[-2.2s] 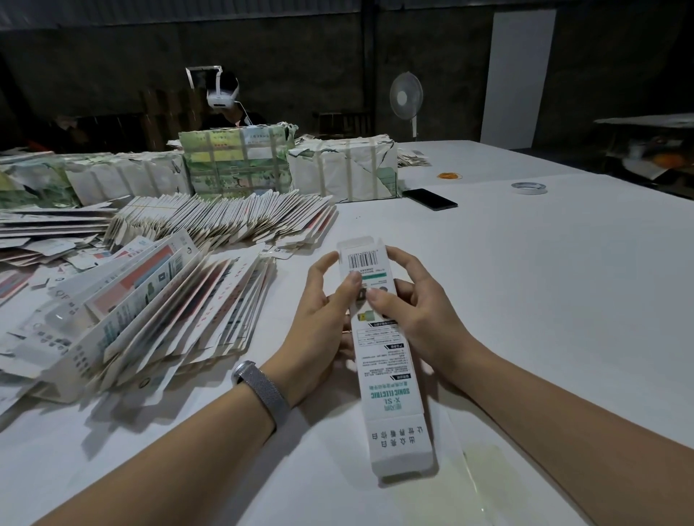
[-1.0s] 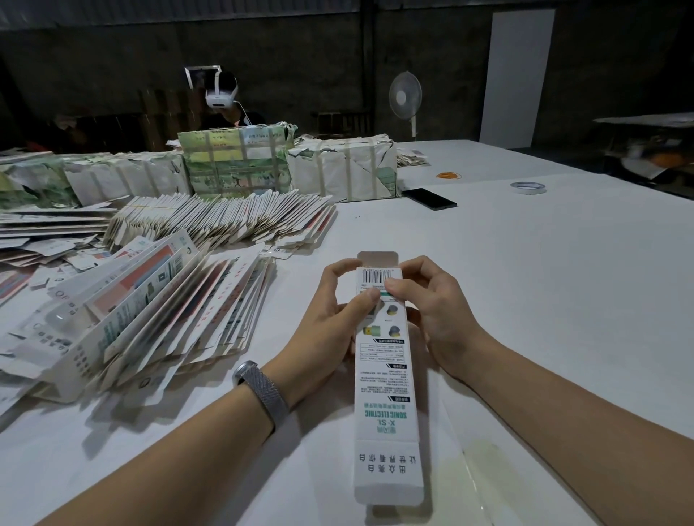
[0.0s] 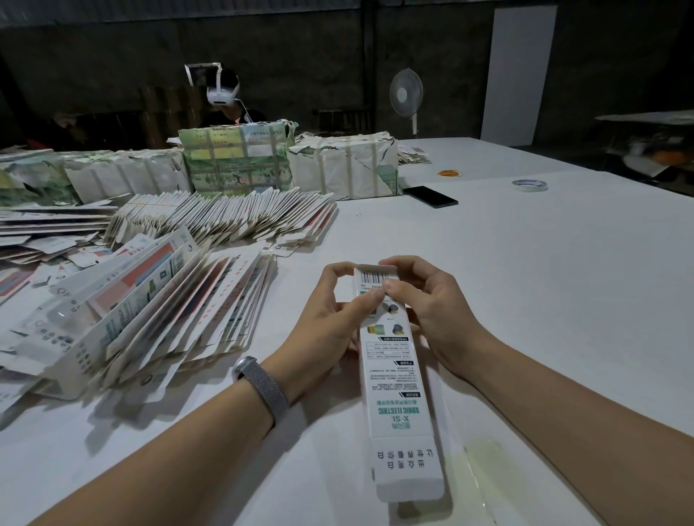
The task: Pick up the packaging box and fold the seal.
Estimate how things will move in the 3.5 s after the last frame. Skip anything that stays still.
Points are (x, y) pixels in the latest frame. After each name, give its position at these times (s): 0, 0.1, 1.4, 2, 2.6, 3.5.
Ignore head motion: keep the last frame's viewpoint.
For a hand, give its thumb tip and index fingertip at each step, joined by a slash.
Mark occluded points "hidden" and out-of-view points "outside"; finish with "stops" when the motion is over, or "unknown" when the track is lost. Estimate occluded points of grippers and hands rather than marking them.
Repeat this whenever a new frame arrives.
white toothbrush packaging box: (393, 369) (393, 370) (397, 386) (397, 387) (391, 386) (390, 373)
left hand: (381, 294)/(366, 278) (382, 294)/(367, 279) (397, 308)/(381, 286) (394, 308)/(385, 273) (395, 309)/(384, 273) (381, 293)/(364, 276)
right hand: (383, 282)/(378, 268) (382, 283)/(379, 270) (385, 284)/(381, 291) (387, 279)/(378, 289) (392, 277)/(381, 285) (398, 276)/(396, 269)

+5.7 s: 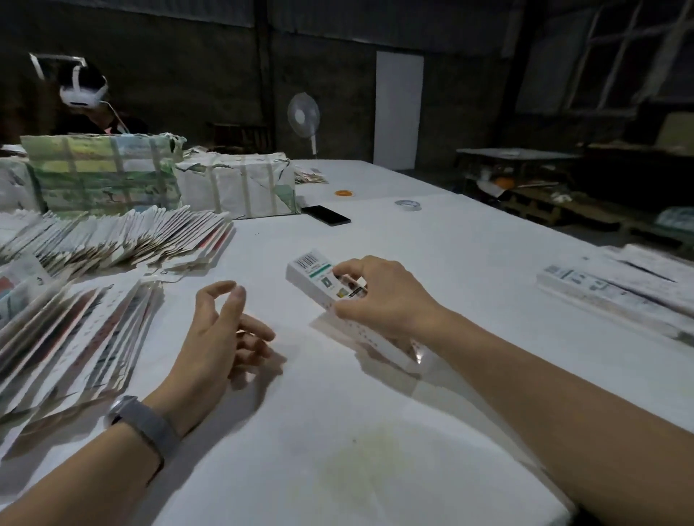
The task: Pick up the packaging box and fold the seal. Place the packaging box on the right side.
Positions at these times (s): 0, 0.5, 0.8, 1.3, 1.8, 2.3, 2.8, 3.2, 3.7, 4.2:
white toothbrush packaging box: (349, 307) (673, 295) outside outside hidden hidden hidden hidden hidden hidden
white toothbrush packaging box: hidden hidden hidden hidden hidden (121, 328) (244, 279) (277, 340) (283, 336) (278, 341)
right hand: (333, 307)/(327, 269) (613, 290)/(607, 274) (619, 277)/(616, 266) (319, 288)/(316, 278) (280, 316)/(265, 319) (277, 319)/(263, 324) (279, 291)/(266, 298) (290, 286)/(279, 294) (282, 270)/(258, 267) (254, 310)/(284, 254)

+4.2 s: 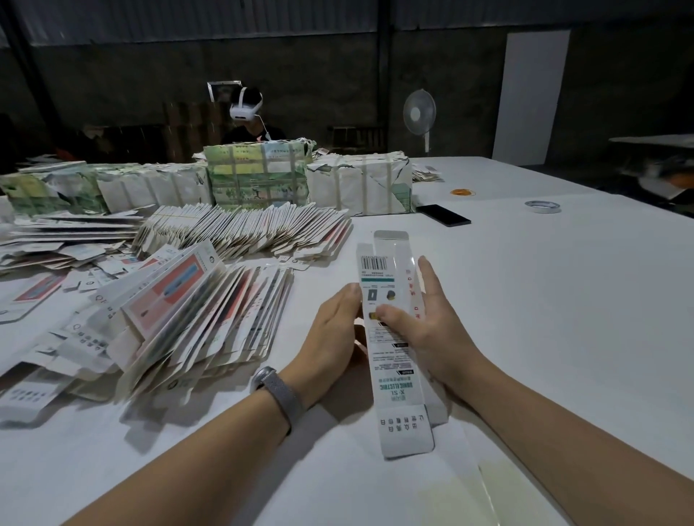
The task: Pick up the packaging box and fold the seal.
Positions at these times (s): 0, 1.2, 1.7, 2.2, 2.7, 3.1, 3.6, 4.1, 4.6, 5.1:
white toothbrush packaging box: (395, 342) (399, 351) (401, 360) (394, 361) (397, 363) (398, 366) stops
left hand: (356, 285)/(386, 292) (367, 283)/(381, 296) (371, 287)/(361, 264) (377, 291)/(371, 276) (405, 321)/(377, 274) (400, 325)/(380, 276) (401, 325)/(390, 278) (402, 327)/(391, 279) (402, 327)/(388, 277) (404, 330)/(386, 276)
right hand: (375, 307)/(406, 254) (390, 293)/(370, 282) (392, 300)/(395, 263) (391, 300)/(397, 270) (391, 299)/(394, 265) (396, 299)/(393, 272) (396, 294)/(401, 280) (401, 294)/(408, 279) (401, 293)/(416, 269) (399, 295)/(398, 273)

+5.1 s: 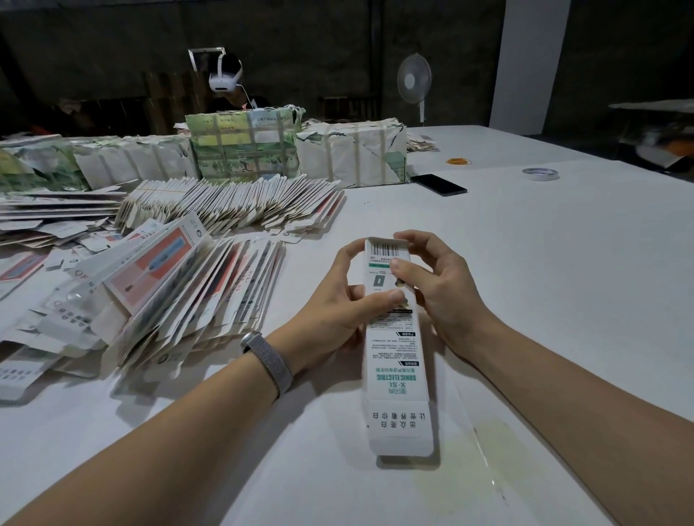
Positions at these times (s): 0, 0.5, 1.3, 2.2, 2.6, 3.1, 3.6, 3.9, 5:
white toothbrush packaging box: (393, 338) (397, 354) (398, 356) (398, 360) (397, 360) (397, 348) (398, 346) (398, 346) (395, 280)
left hand: (399, 297)/(380, 244) (405, 308)/(393, 254) (408, 309)/(408, 258) (414, 321)/(397, 241) (411, 319)/(403, 250) (402, 309)/(381, 250) (405, 304)/(383, 250) (400, 305)/(383, 254) (369, 254)/(334, 244)
right hand: (394, 262)/(393, 239) (400, 252)/(406, 260) (397, 258)/(397, 263) (405, 255)/(397, 259) (407, 256)/(397, 260) (398, 253)/(405, 247) (398, 249)/(408, 254) (397, 249)/(411, 253) (387, 306)/(383, 249)

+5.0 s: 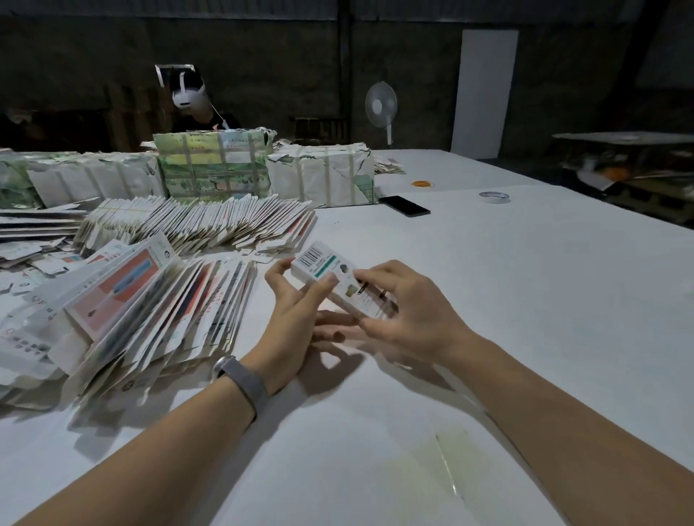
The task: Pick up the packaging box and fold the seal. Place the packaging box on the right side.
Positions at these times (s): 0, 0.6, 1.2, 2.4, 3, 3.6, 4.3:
white toothbrush packaging box: (363, 298) outside outside hidden hidden hidden hidden
white toothbrush packaging box: hidden hidden hidden hidden hidden (230, 302) (346, 309)
left hand: (339, 274)/(306, 265) (328, 310)/(334, 303) unknown
right hand: (357, 324)/(352, 269) outside outside (350, 301)/(343, 304) (348, 303)/(344, 310) (348, 304)/(344, 311) (349, 270)/(334, 268)

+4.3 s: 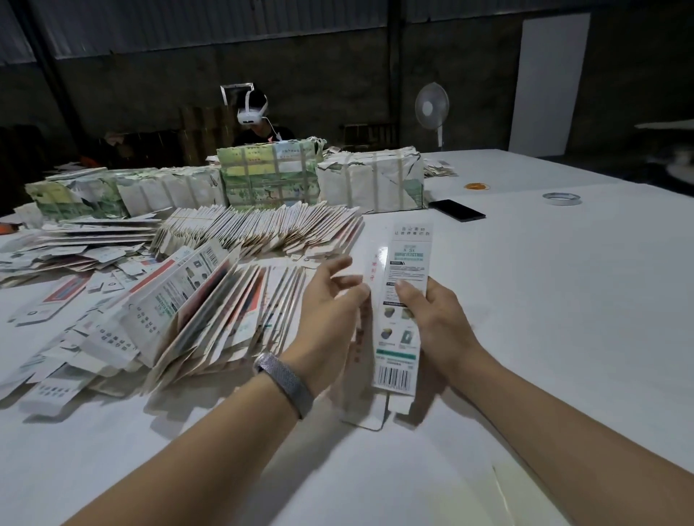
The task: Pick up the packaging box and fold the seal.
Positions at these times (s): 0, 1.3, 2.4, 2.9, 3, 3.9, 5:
white toothbrush packaging box: (393, 320) (406, 342) (397, 349) (398, 358) (398, 359) (405, 368) (407, 375)
left hand: (364, 287)/(355, 261) (403, 293)/(393, 277) (378, 279)/(376, 264) (377, 279)/(378, 270) (378, 282)/(381, 272) (393, 293)/(384, 268) (403, 298)/(396, 282)
right hand: (396, 279)/(380, 277) (422, 266)/(396, 268) (397, 279)/(389, 269) (397, 281)/(396, 256) (394, 281)/(394, 262) (408, 290)/(414, 261) (411, 282)/(398, 282)

